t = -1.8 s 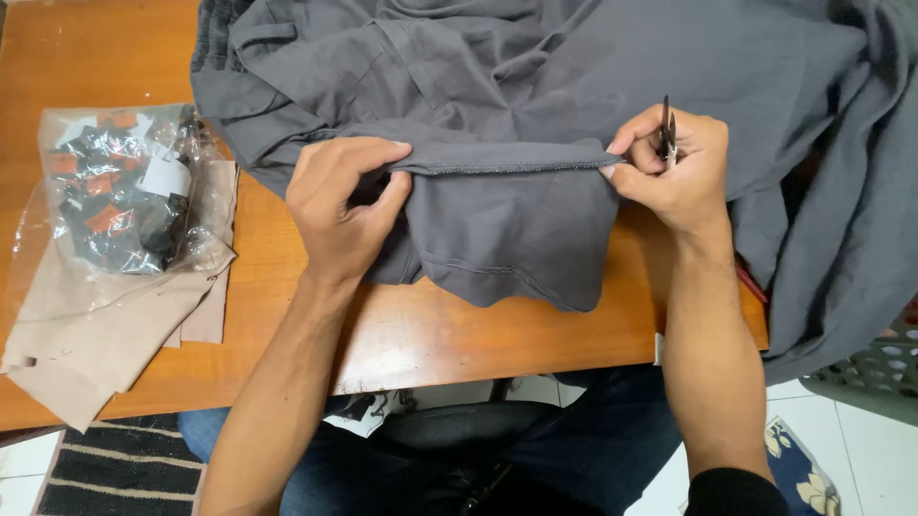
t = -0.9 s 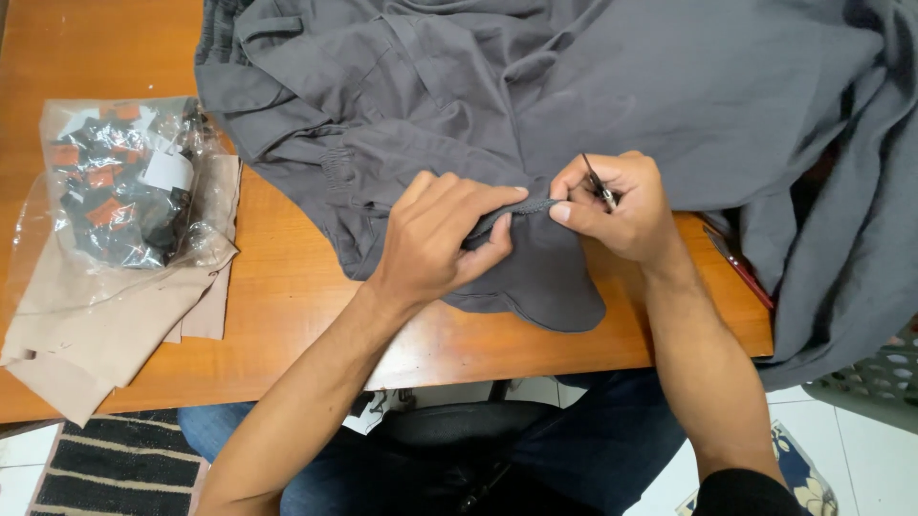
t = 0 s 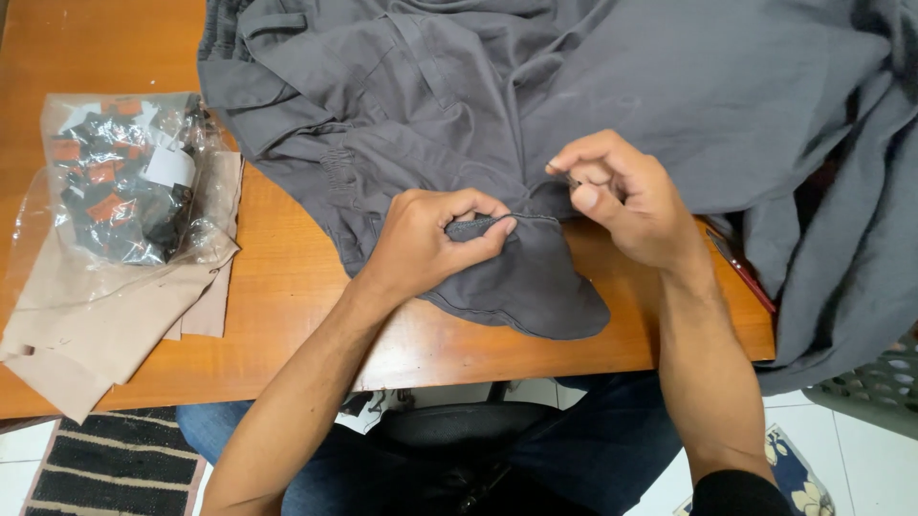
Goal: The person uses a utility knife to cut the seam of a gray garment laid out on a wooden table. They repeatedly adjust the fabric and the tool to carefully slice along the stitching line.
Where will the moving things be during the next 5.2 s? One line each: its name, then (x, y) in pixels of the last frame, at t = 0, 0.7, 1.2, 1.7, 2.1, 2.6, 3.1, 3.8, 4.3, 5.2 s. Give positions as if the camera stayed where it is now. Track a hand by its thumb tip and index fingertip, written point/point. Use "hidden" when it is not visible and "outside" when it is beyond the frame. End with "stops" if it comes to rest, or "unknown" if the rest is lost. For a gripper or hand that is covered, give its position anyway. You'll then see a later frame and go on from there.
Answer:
gray trousers: (545, 115) (545, 120) (545, 121) (545, 121) (545, 121) (552, 121) (575, 126) (565, 131) (569, 131) (570, 142)
black and white thread snips: (577, 181) (564, 227) (555, 230) (545, 229) (566, 229) (632, 162) (621, 161) (593, 170) (580, 170) (625, 252)
left hand: (506, 225)/(504, 217) (513, 232)/(505, 225) (510, 238)/(506, 228) (510, 240)/(509, 226) (510, 245)/(509, 228) (470, 223)/(465, 261) (473, 282)/(465, 298) (436, 294)/(428, 242) (424, 255)/(461, 201) (465, 269)/(452, 269)
right hand: (575, 184)/(557, 166) (533, 224)/(535, 213) (532, 227)/(533, 222) (533, 227)/(536, 228) (540, 227)/(543, 217) (582, 164)/(593, 147) (579, 171)/(627, 177) (541, 209)/(585, 187) (558, 215)/(576, 188) (558, 267)/(606, 265)

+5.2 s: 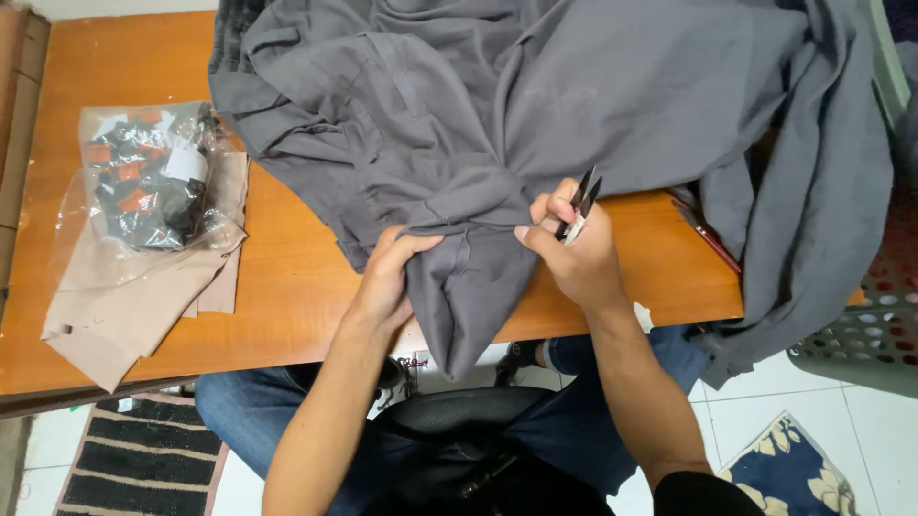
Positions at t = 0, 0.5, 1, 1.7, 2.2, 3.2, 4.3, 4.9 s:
black and white thread snips: (578, 209) (527, 200) (533, 176) (523, 256) (523, 235) (525, 260) (518, 277) (586, 111)
left hand: (439, 233)/(429, 236) (458, 234)/(455, 242) (441, 245)/(453, 210) (421, 197)/(440, 201) (450, 261)/(448, 241) (443, 236)/(440, 224) (460, 217)/(465, 201) (468, 213)/(480, 149)
right hand: (522, 228)/(562, 222) (480, 228)/(522, 210) (508, 206)/(524, 191) (461, 266)/(515, 262) (465, 265)/(507, 243) (485, 248)/(517, 262) (459, 286)/(512, 277) (516, 130)/(557, 132)

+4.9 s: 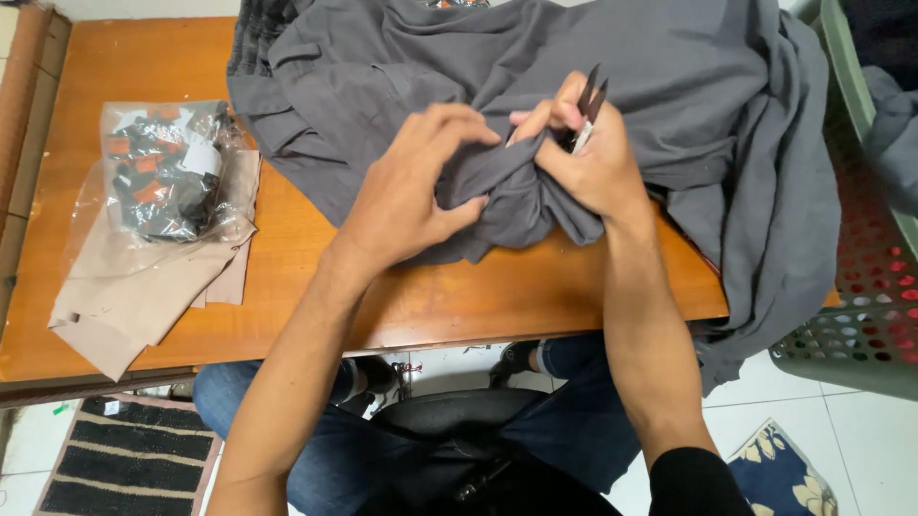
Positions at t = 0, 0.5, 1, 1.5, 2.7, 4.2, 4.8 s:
black and white thread snips: (588, 113) (571, 231) (580, 250) (579, 234) (631, 174) (582, 219) (578, 195)
left hand: (478, 205)/(492, 146) (485, 188)/(496, 200) (485, 150)/(496, 170) (472, 167)/(486, 185) (529, 204)/(520, 139) (472, 207)/(490, 214) (492, 215)/(491, 196)
right hand: (524, 129)/(562, 131) (514, 219)/(567, 224) (512, 226)/(566, 257) (511, 228)/(570, 235) (554, 194)/(611, 182) (508, 230)/(566, 222) (525, 201)/(566, 200)

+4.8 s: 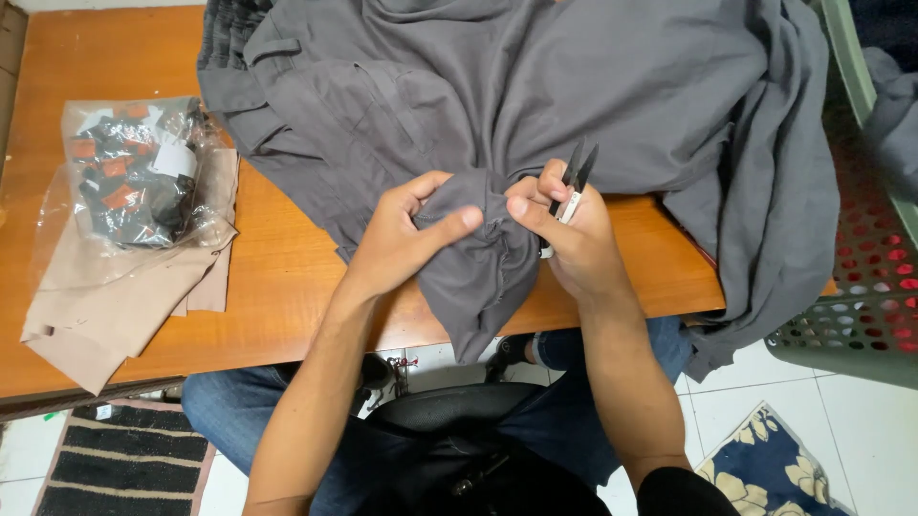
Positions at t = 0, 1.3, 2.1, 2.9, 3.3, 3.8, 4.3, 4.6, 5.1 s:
gray trousers: (519, 122) (514, 129) (511, 123) (506, 139) (494, 136) (504, 122) (524, 131) (526, 124) (512, 54)
black and white thread snips: (571, 192) (570, 184) (546, 156) (591, 133) (581, 21) (568, 3) (674, 2) (727, 38) (745, 66)
left hand: (481, 216)/(479, 195) (471, 214)/(482, 215) (440, 262)/(396, 236) (393, 257)/(382, 245) (235, 94)/(300, 77) unknown
right hand: (516, 199)/(559, 198) (512, 189)/(556, 196) (492, 177)/(534, 170) (536, 123)/(578, 139) (508, 30)/(571, 48) outside (573, 48)/outside (644, 54)/(674, 34) outside

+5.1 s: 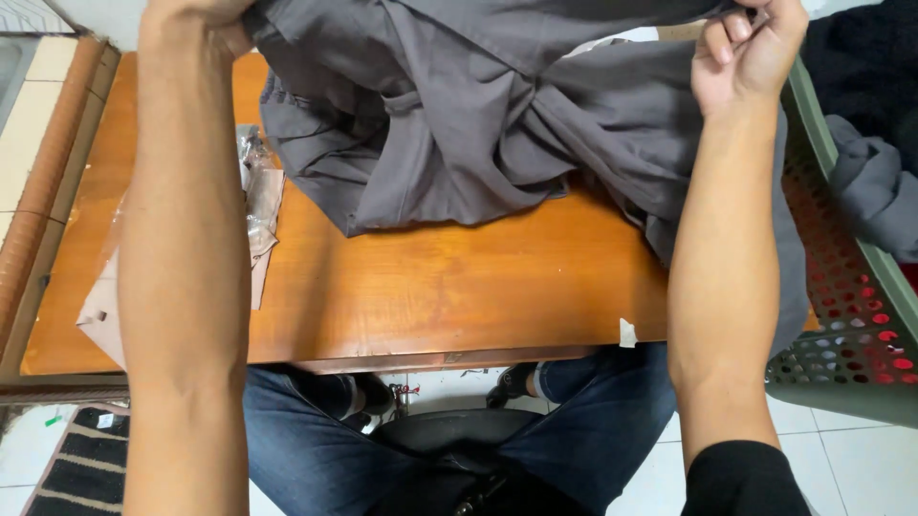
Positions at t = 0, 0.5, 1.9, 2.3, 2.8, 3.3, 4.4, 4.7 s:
gray trousers: (531, 100) (522, 159) (537, 164) (537, 167) (536, 172) (531, 172) stops
black and white thread snips: (713, 117) (728, 138) (639, 266) (589, 260) (586, 271) (613, 287) (561, 280) (559, 306)
left hand: (380, 43)/(382, 28) (323, 146)/(314, 138) (529, 244)/(521, 238) (510, 220)/(508, 231) (504, 271)/(505, 256) (504, 276)/(498, 250) (475, 254)/(478, 250) (470, 251)/(480, 248)
right hand: (748, 1)/(762, 7) (697, 176)/(696, 170) (590, 299)/(632, 281) (543, 279)/(574, 270) (553, 280)/(579, 276) (564, 301)/(605, 293) (516, 283)/(554, 290) (532, 283)/(556, 312)

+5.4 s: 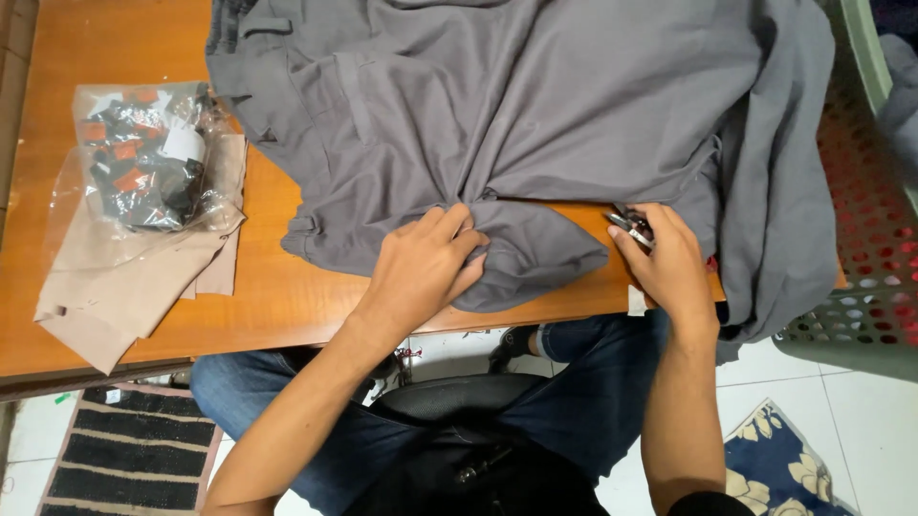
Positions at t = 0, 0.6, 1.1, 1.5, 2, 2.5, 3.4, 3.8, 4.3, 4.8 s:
gray trousers: (516, 126) (514, 134) (522, 119) (549, 73) (576, 30) (580, 56) (547, 49) (556, 77) (529, 126) (518, 138)
black and white thread snips: (633, 228) (652, 238) stops
left hand: (481, 261)/(477, 246) (363, 249)/(287, 201) outside unknown
right hand: (610, 233)/(626, 215) (556, 262)/(574, 224) (503, 225)/(517, 213) (506, 155)/(512, 166) outside outside outside outside (509, 318)/(509, 287) (515, 274)/(523, 265)

